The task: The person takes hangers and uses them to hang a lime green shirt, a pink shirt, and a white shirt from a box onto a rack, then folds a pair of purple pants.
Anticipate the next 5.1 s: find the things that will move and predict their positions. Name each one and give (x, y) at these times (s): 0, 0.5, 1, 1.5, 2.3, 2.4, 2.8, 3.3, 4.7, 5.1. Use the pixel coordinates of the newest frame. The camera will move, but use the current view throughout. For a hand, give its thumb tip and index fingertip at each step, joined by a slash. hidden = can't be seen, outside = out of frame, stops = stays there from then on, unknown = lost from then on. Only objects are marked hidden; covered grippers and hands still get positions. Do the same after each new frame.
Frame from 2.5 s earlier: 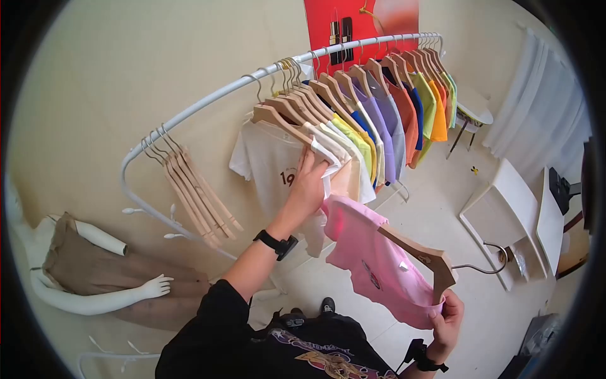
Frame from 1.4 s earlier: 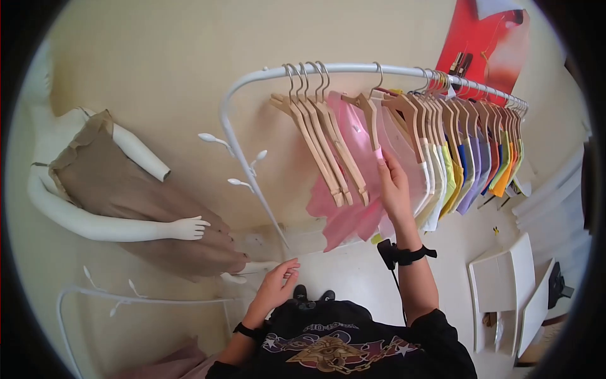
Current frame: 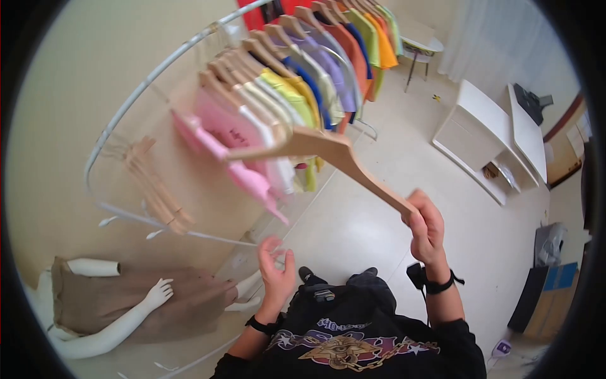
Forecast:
wooden hanger: (322, 147) (484, 224) (539, 244) (549, 282) hidden hidden hidden hidden hidden hidden
left hand: (289, 254)/(273, 236) (456, 215)/(457, 209) (531, 222)/(532, 219) (554, 259)/(554, 260) unknown
right hand: (410, 213)/(400, 211) (500, 264)/(493, 267) (536, 271)/(535, 273) (541, 298)/(539, 299) unknown

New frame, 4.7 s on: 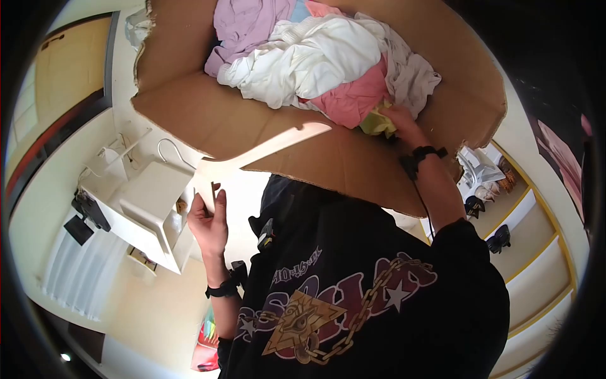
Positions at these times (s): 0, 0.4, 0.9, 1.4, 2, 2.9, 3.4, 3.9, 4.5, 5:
wooden hanger: (223, 168) (181, 200) (176, 244) (172, 245) (178, 254) (155, 296) outside (210, 246) (225, 275) (242, 188)
lime green shirt: (378, 121) (383, 175) (318, 334) (265, 360) outside (196, 301) (165, 303) (136, 300) (224, 275) (199, 288)
left hand: (220, 193)/(216, 185) (199, 221)/(207, 221) (216, 264)/(194, 253) (211, 262)/(193, 258) (194, 266)/(182, 253) (169, 293)/(163, 279) (140, 281)/(119, 265) (130, 332)/(97, 317) (205, 260)/(193, 257) (148, 255)/(156, 247)
right hand: (380, 111)/(378, 112) (415, 252)/(417, 210) (332, 365)/(326, 352) (153, 348)/(139, 325) outside (200, 333)/(161, 304) outside (188, 240)/(189, 228) (194, 256)/(198, 256) (249, 197)/(235, 163)

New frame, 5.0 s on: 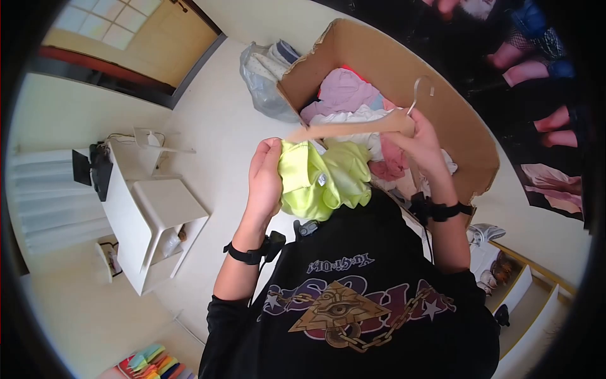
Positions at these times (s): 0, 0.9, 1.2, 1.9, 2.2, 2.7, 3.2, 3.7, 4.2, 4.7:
wooden hanger: (388, 124) (402, 115) (401, 114) (325, 165) (316, 158) (225, 251) (220, 315) (217, 350) (203, 378) outside
lime green shirt: (322, 178) (316, 175) (316, 167) (281, 182) (282, 185) (224, 291) (239, 332) (231, 361) outside outside
left hand: (276, 139)/(286, 142) (270, 152)/(280, 157) (263, 161)/(267, 159) (221, 160)/(237, 158) (207, 171)/(218, 167) (187, 323)/(193, 315) (247, 347)/(247, 345) (225, 373)/(226, 373) outside outside
right hand: (391, 129)/(394, 108) (409, 122)/(386, 106) (404, 122)/(382, 107) (340, 173)/(338, 162) (357, 162)/(354, 153) (238, 234)/(233, 230) (213, 302)/(209, 306) (216, 350)/(216, 348) (202, 378)/(203, 378) outside

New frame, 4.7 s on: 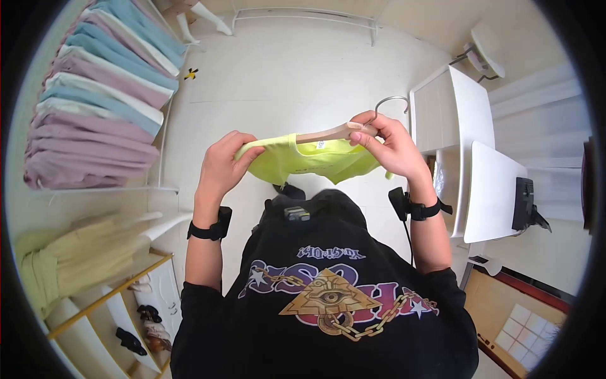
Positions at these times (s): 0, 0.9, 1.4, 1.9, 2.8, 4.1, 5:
wooden hanger: (346, 131) outside outside outside outside outside outside
lime green shirt: (312, 159) outside outside outside outside outside outside
left hand: (262, 147)/(254, 143) (201, 8)/(197, 8) outside outside outside outside outside
right hand: (353, 136)/(350, 129) outside outside outside outside outside outside

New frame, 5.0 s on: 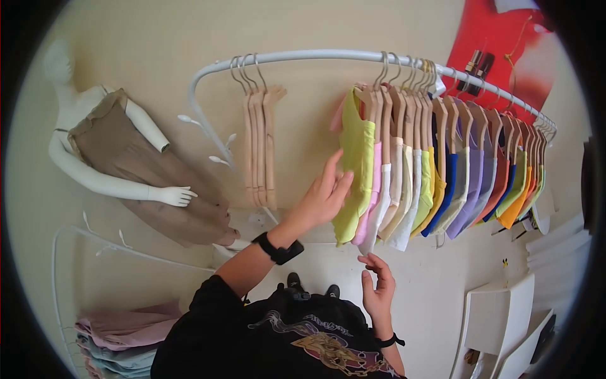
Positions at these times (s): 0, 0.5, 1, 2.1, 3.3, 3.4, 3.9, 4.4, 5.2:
lime green shirt: (354, 171) (308, 166) (308, 166) hidden hidden hidden hidden hidden hidden
wooden hanger: (269, 137) (270, 131) (325, 114) outside hidden hidden hidden hidden hidden
left hand: (350, 177)/(341, 156) (248, 263)/(250, 260) (260, 259)/(263, 259) outside unknown
right hand: (364, 272)/(370, 254) (260, 194)/(263, 184) (297, 220)/(298, 206) outside unknown

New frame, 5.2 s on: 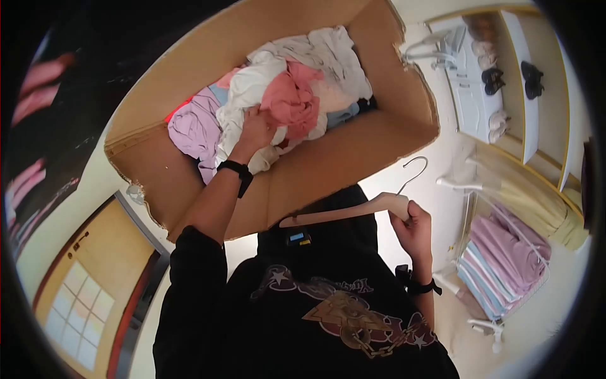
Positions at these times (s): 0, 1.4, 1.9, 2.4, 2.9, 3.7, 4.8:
wooden hanger: (383, 204) (180, 265) (208, 364) (241, 338) (242, 338) (257, 356) (199, 348)
salmon pink shirt: (292, 99) (224, 344) (254, 342) (262, 355) outside (308, 335) (286, 353)
left hand: (272, 125)/(267, 116) (221, 371)/(222, 377) (275, 329)/(254, 331) (263, 369)/(253, 358) outside (317, 335)/(312, 331) (287, 362)/(285, 366)
right hand: (390, 214)/(396, 216) (214, 280)/(213, 273) (240, 365)/(236, 358) (250, 342)/(243, 333) (258, 341)/(261, 338) (280, 353)/(284, 349) (202, 348)/(211, 347)

